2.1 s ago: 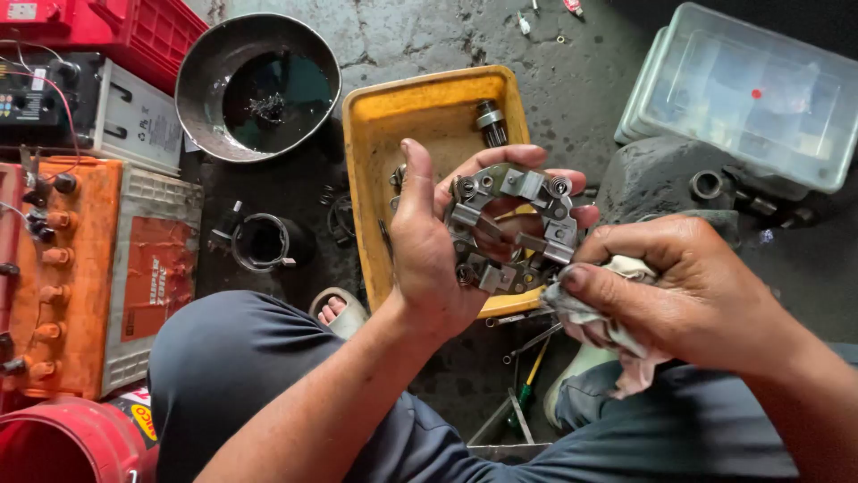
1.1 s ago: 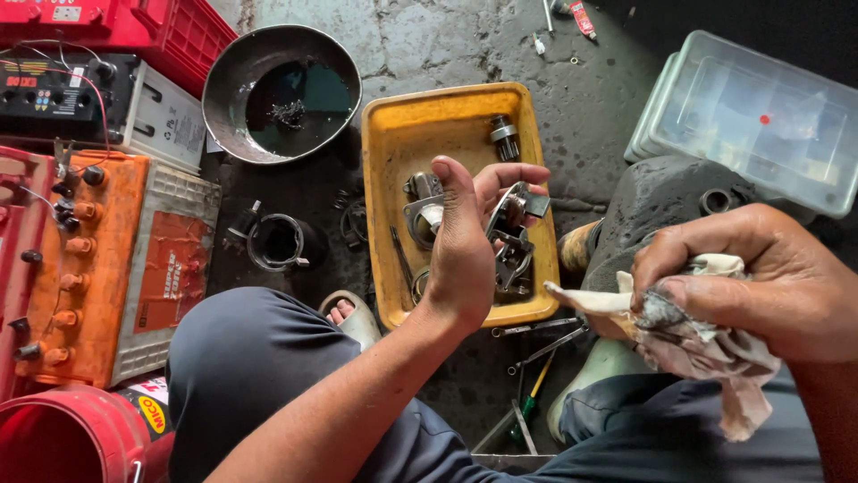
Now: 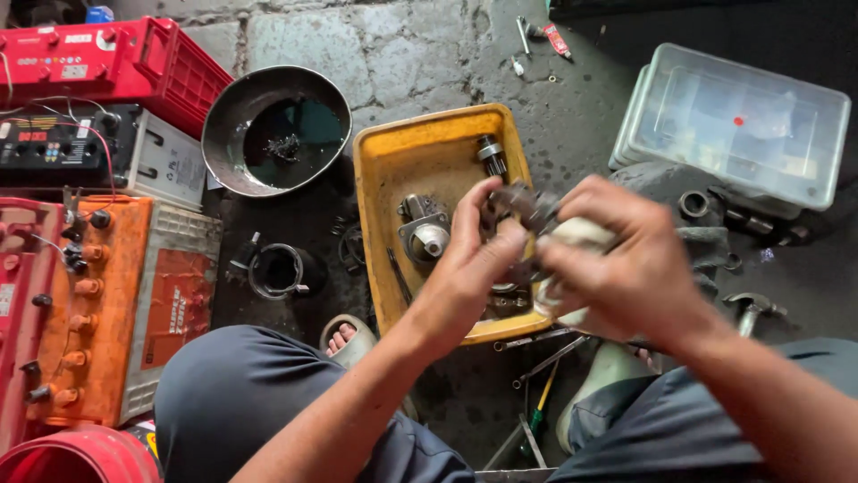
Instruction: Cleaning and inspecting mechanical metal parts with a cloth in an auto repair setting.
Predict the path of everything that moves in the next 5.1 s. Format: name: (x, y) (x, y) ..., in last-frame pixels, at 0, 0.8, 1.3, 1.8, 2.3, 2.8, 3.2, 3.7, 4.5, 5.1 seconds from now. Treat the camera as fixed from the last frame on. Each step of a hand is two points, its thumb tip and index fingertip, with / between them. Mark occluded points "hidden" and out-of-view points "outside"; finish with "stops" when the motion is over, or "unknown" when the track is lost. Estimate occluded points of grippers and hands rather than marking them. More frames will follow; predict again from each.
metal brush holder ring: (520, 221) (523, 237) (518, 265) (539, 294) (479, 258) (510, 258) (537, 258) (528, 332) (464, 267) (492, 273)
dirty white cloth: (574, 262) (608, 322) (609, 264) (576, 268) (569, 284) (564, 295) (599, 300) (611, 324) (614, 262) (610, 211)
left hand: (499, 220)/(498, 186) (544, 336)/(469, 156) (518, 314)/(517, 197) (574, 368)/(561, 245) (522, 314)/(499, 205) (552, 321)/(521, 222) (536, 323)/(566, 253) (542, 362)/(563, 237) (368, 220)/(471, 187) (408, 219)/(509, 198)
right hand: (545, 246)/(554, 237) (589, 244)/(543, 219) (628, 193)/(597, 191) (575, 287)/(559, 247) (606, 257)/(590, 225) (549, 286)/(539, 250) (590, 304)/(558, 282) (606, 333)/(564, 295) (641, 252)/(628, 253) (606, 251)/(603, 222)

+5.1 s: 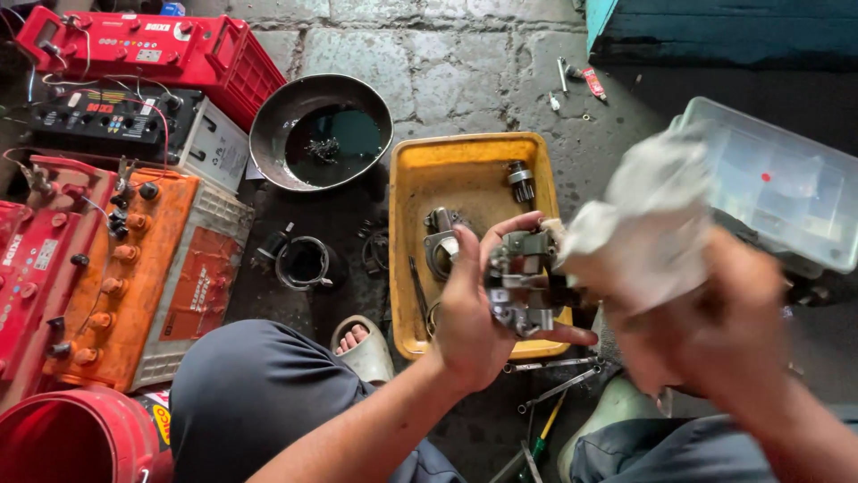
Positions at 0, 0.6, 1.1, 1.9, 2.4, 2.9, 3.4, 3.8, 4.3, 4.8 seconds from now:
metal brush holder ring: (523, 282) (503, 281) (502, 254) (535, 315) (544, 304) (502, 278) (467, 238) (566, 308) (544, 308) (520, 298)
dirty white cloth: (641, 235) (540, 307) (529, 286) (619, 270) (612, 254) (626, 179) (550, 185) (618, 246) (706, 237) (677, 250)
left hand: (452, 223)/(545, 215) (473, 280)/(504, 256) (470, 264)/(488, 239) (499, 242)/(545, 246) (522, 253)/(581, 246) (439, 206)/(563, 207) (389, 190)/(494, 176) (590, 363)/(569, 269) (484, 292)/(508, 177) (413, 220)/(516, 191)
right hand: (635, 271)/(634, 244) (564, 362)/(571, 337) (549, 320)/(542, 318) (669, 196)/(619, 238) (619, 254)/(591, 229) (626, 207)/(565, 209) (563, 288)/(536, 265) (616, 240)/(597, 202) (711, 190)/(694, 161) (677, 223)/(664, 181)

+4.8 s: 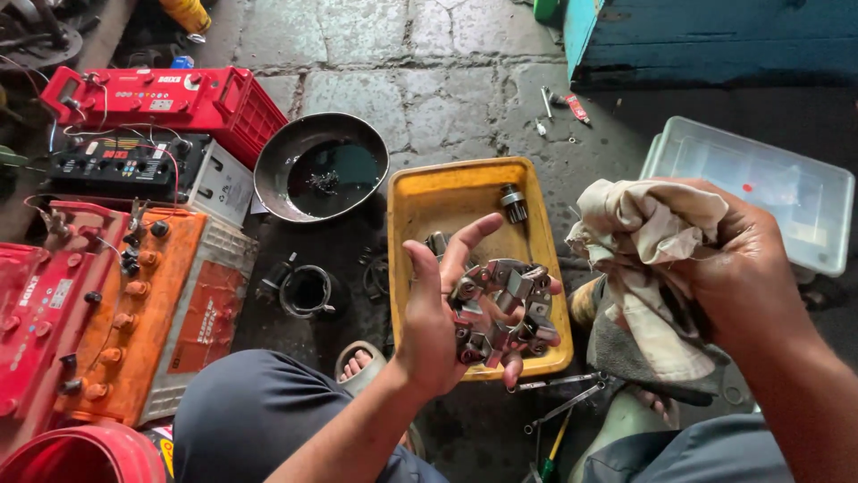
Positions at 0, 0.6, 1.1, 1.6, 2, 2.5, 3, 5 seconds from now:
metal brush holder ring: (503, 311) (508, 322) (516, 345) (500, 357) (490, 350) (483, 321) (456, 295) (480, 193)
dirty white cloth: (646, 262) (626, 275) (575, 305) (590, 273) (577, 321) (612, 274) (579, 317) hidden
left hand: (400, 243)/(496, 214) (429, 240)/(520, 241) (484, 259)/(573, 317) (481, 271)/(559, 356) (478, 264)/(561, 338) (450, 242)/(553, 321) (390, 234)/(528, 261) (477, 180)/(465, 194)
right hand: (643, 237)/(629, 200) (623, 251)/(613, 224) (576, 305)/(553, 274) (592, 305)/(581, 301) (572, 319)/(557, 285) (603, 299)/(577, 282) (588, 340)/(569, 297) unknown

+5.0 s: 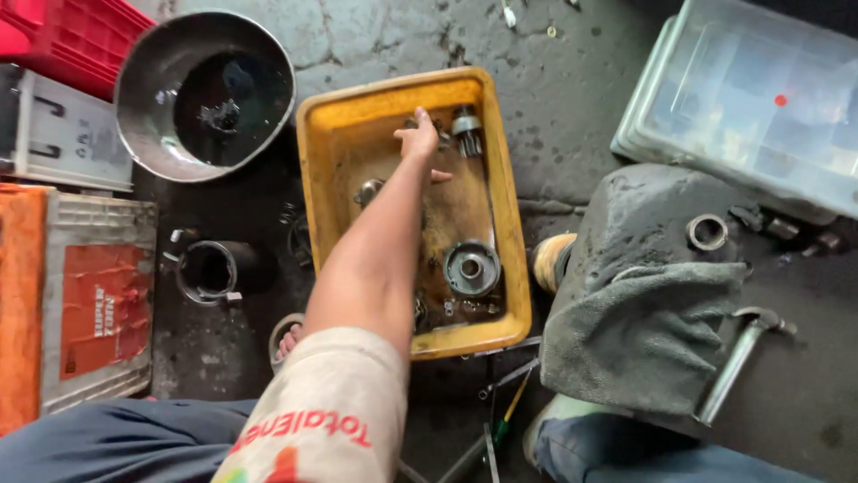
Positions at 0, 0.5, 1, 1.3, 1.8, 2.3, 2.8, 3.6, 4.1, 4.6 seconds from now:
metal brush holder ring: (422, 131) (422, 163) stops
dirty white cloth: hidden hidden hidden outside outside outside (523, 401) (474, 394) (473, 366) outside
round metal end cover: (472, 268) (476, 258) (464, 266) (455, 279) (403, 302) (293, 344) (431, 406) (435, 394) (452, 443) outside
left hand: (423, 107)/(411, 126) (465, 263)/(462, 252) (466, 274)/(463, 279) (448, 278)/(450, 279) (392, 304)/(393, 294) (273, 299)/(314, 267) (379, 329)/(402, 298) (412, 327)/(475, 293) (399, 368)/(494, 314) (416, 336)/(504, 339)

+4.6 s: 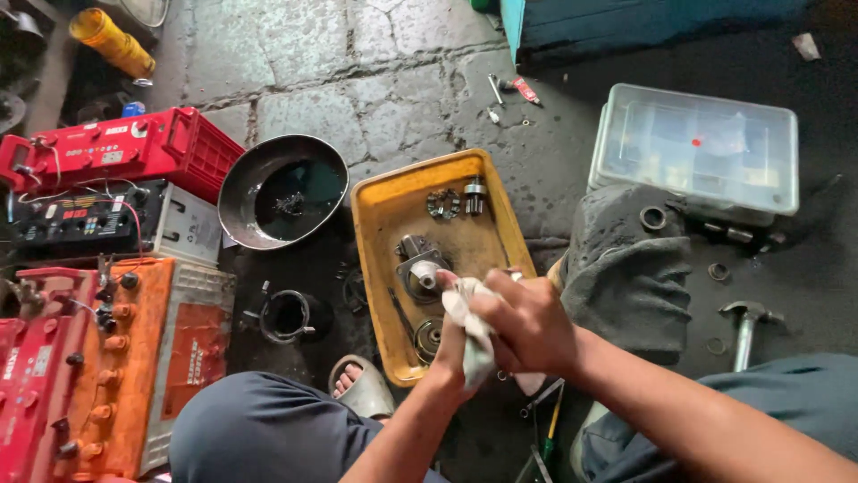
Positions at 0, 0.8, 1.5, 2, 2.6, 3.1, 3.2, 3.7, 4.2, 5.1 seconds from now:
dirty white cloth: (473, 326) (575, 299) (545, 329) (539, 308) (541, 306) (523, 329) (525, 334) (548, 345) (540, 349) (497, 384)
round metal end cover: (479, 321) (482, 349) (459, 322) (472, 332) (473, 318) (447, 321) (449, 327) (482, 324) (474, 319) (465, 306)
left hand: (448, 282)/(502, 281) (395, 283)/(519, 305) (446, 293)/(455, 297) (476, 307)/(468, 306) (473, 301)/(460, 292) (437, 304)/(435, 301) (431, 306)/(429, 304) (467, 329)/(463, 274) (466, 321)/(445, 277) (440, 296)/(417, 271)
right hand: (473, 312)/(473, 291) (560, 262)/(531, 256) (512, 295)/(505, 283) (509, 296)/(507, 289) (506, 285)/(502, 282) (503, 299)/(494, 293) (503, 306)/(492, 297) (506, 319)/(504, 318) (509, 315)/(506, 308) (495, 357)/(488, 336)

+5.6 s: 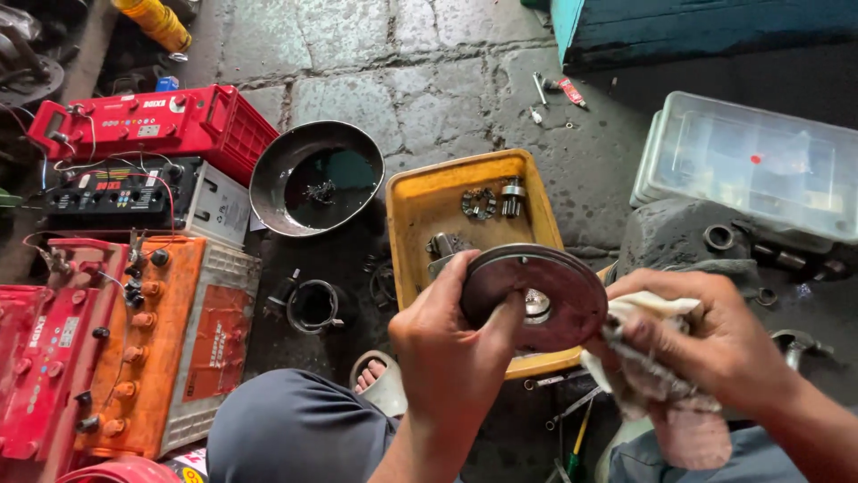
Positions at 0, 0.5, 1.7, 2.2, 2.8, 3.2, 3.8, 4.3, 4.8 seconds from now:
dirty white cloth: (657, 365) (648, 385) (627, 348) (613, 327) (582, 288) (572, 382) (587, 293) (617, 287) (565, 303)
round metal end cover: (534, 301) (543, 306) (536, 313) (518, 303) (526, 288) (542, 289) (513, 302) (512, 287) (519, 289)
left hand: (512, 291)/(483, 254) (530, 297)/(497, 251) (451, 259)/(565, 249) (472, 264)/(530, 247) (473, 274)/(537, 249) (517, 320)/(543, 247) (476, 241)/(530, 276) (455, 241)/(527, 235) (474, 248)/(530, 248)
right hand: (619, 321)/(598, 311) (606, 312)/(584, 313) (592, 316)/(575, 290) (614, 311)/(596, 279) (536, 322)/(520, 297) (549, 321)/(532, 301) (540, 334)/(523, 312) (635, 246)/(608, 223) (564, 303)/(570, 283)

